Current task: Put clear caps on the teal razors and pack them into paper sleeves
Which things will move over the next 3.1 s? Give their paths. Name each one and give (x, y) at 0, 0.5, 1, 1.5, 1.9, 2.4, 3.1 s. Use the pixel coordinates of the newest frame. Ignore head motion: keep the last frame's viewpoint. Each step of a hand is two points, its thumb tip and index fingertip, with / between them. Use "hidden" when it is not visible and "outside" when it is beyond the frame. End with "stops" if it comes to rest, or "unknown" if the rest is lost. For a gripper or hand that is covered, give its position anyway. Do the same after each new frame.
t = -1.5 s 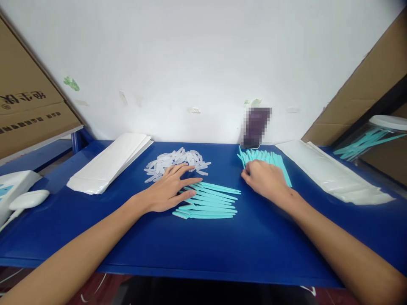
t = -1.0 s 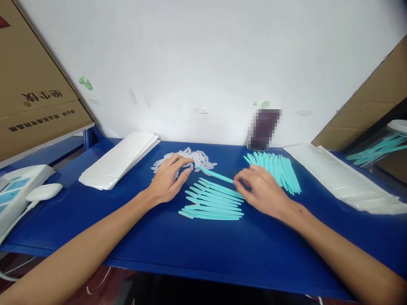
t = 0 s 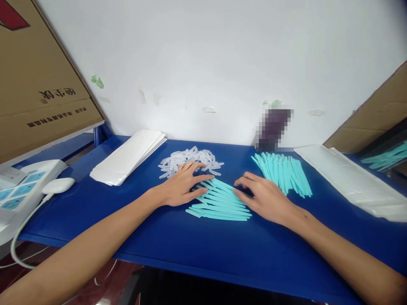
teal razor: (225, 186) (225, 186) (224, 184) (228, 176) (225, 180) (226, 177) (226, 182)
clear razor cap: hidden hidden hidden (199, 177) (202, 176) (206, 174) (213, 180)
left hand: (207, 191)/(216, 178) (197, 172)/(200, 168) (190, 176)/(203, 174) (196, 175)/(199, 179) (199, 176)/(199, 178) (200, 176)/(202, 176) (212, 184)/(217, 183)
right hand: (236, 189)/(235, 189) (237, 188)/(235, 191) (238, 188)/(241, 194) (241, 182)/(244, 188) (241, 184)/(238, 186) (243, 181)/(239, 183) (234, 187)/(230, 186)

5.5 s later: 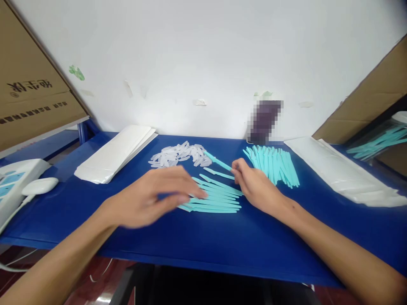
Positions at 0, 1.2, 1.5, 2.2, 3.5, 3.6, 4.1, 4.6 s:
teal razor: (221, 164) (221, 163) (220, 164) (220, 176) (220, 176) (220, 176) (220, 176) hidden
clear razor cap: hidden (201, 160) (203, 162) (210, 172) hidden hidden hidden hidden
clear razor cap: hidden hidden hidden hidden (197, 167) (197, 166) (201, 167) (207, 171)
right hand: (234, 172)/(235, 176) (238, 169)/(234, 169) (237, 171)/(232, 170) (229, 180)/(233, 177) (233, 179)/(236, 183) (234, 177)/(234, 180) (233, 177)/(231, 179) (230, 184)/(232, 187)

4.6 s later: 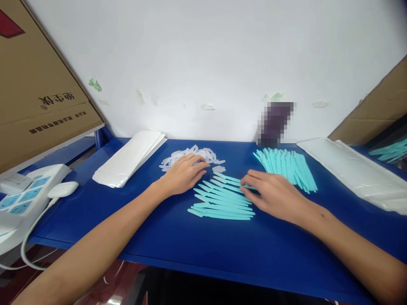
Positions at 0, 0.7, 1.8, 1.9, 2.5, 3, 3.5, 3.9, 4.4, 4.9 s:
teal razor: hidden (225, 192) (228, 176) (228, 176) (229, 176) (230, 179) (230, 178) (230, 178) hidden hidden
teal razor: hidden hidden hidden hidden hidden hidden (219, 192) (222, 193) (231, 170) (229, 173)
clear razor cap: hidden hidden (207, 173) (209, 173) (211, 174) (216, 174) (219, 174) (219, 174) hidden hidden
clear razor cap: hidden hidden hidden hidden hidden hidden hidden (200, 169) (205, 163) (207, 163)
left hand: (205, 173)/(210, 168) (199, 172)/(211, 169) (204, 173)/(204, 175) (205, 173)/(205, 176) (206, 173)/(206, 175) (214, 176)/(220, 173) (203, 170)/(208, 170) (200, 169)/(201, 171) (202, 167)/(205, 163) (203, 165)/(201, 165)
right hand: (242, 187)/(243, 191) (244, 195)/(247, 200) (248, 181)/(248, 184) (248, 180)/(247, 183) (251, 180)/(250, 183) (243, 187)/(246, 191) (237, 197)/(236, 200) (243, 198)/(246, 204) (249, 185)/(251, 189) (249, 182)/(250, 186)

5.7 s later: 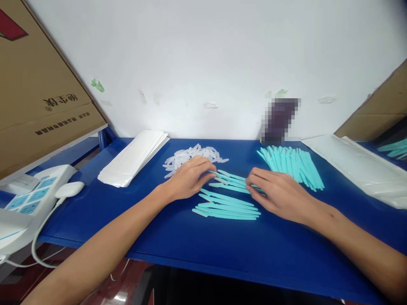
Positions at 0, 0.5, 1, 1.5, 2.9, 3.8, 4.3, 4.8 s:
teal razor: (226, 197) (226, 197) (225, 195) (228, 182) (232, 186) hidden hidden hidden
teal razor: hidden hidden hidden hidden (226, 201) (224, 205) (223, 194) (230, 169)
teal razor: hidden hidden hidden hidden hidden (224, 202) (224, 190) (240, 160)
clear razor cap: hidden (186, 173) (198, 174) (201, 178) (216, 180) hidden hidden hidden
clear razor cap: hidden hidden hidden hidden hidden (179, 170) (177, 168) (206, 163)
left hand: (216, 176)/(216, 175) (187, 170)/(183, 171) (192, 176)/(191, 179) (194, 180)/(193, 182) (214, 182)/(212, 181) (179, 172)/(183, 166) (181, 168)/(182, 166) (203, 167)/(203, 164)
right hand: (248, 187)/(250, 191) (241, 200)/(242, 199) (247, 201)/(251, 206) (252, 181)/(253, 183) (251, 191)/(254, 194) (240, 209)/(247, 213) (241, 197)/(242, 197) (251, 175)/(251, 176)

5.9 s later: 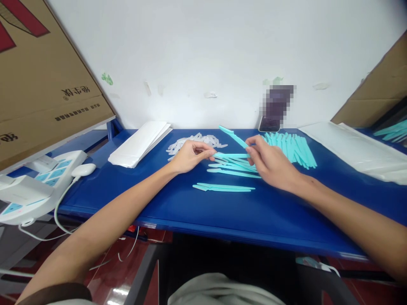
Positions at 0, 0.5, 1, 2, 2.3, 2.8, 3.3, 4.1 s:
teal razor: (236, 138) (236, 143) (234, 150) (232, 146) (231, 151) (234, 160) hidden hidden
teal razor: (225, 186) (225, 186) (225, 186) (225, 186) (225, 186) (225, 186) (222, 189) (234, 187)
clear razor cap: hidden hidden (204, 153) (211, 139) (213, 142) (218, 155) hidden hidden
left hand: (216, 152)/(216, 155) (200, 144)/(200, 145) (203, 155)/(202, 156) (210, 141)/(210, 141) (211, 141)/(210, 141) (217, 162)/(217, 160) (184, 143)/(184, 144) (183, 160)/(182, 158)
right hand: (246, 150)/(245, 151) (250, 151)/(250, 154) (248, 155)/(250, 161) (242, 155)/(247, 163) (241, 157)/(250, 166) (238, 163)/(239, 160) (235, 190)/(240, 190) (250, 199)/(267, 196)

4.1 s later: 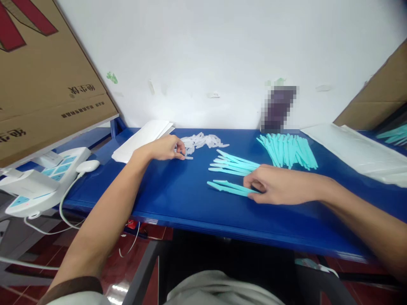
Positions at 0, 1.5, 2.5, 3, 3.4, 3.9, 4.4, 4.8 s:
teal razor: (235, 186) (230, 161) (235, 157) (225, 164) (227, 168) (232, 160) (229, 162) (228, 161)
teal razor: (231, 190) (227, 171) (225, 170) (228, 176) stops
clear razor cap: (189, 158) (203, 171) (206, 169) (213, 174) stops
clear razor cap: hidden hidden hidden (203, 177) (195, 176) (196, 169) (210, 158) (215, 159)
left hand: (185, 159)/(184, 157) (201, 175)/(200, 172) (203, 175)/(202, 174) (209, 179)/(205, 178) (197, 179)/(193, 176) (195, 172)/(194, 171) (210, 160)/(208, 160) (214, 161)/(212, 160)
right hand: (251, 198)/(267, 195) (237, 168)/(241, 176) (234, 168)/(234, 174) (227, 174)/(232, 180) (236, 171)/(235, 174) (240, 163)/(243, 170) stops

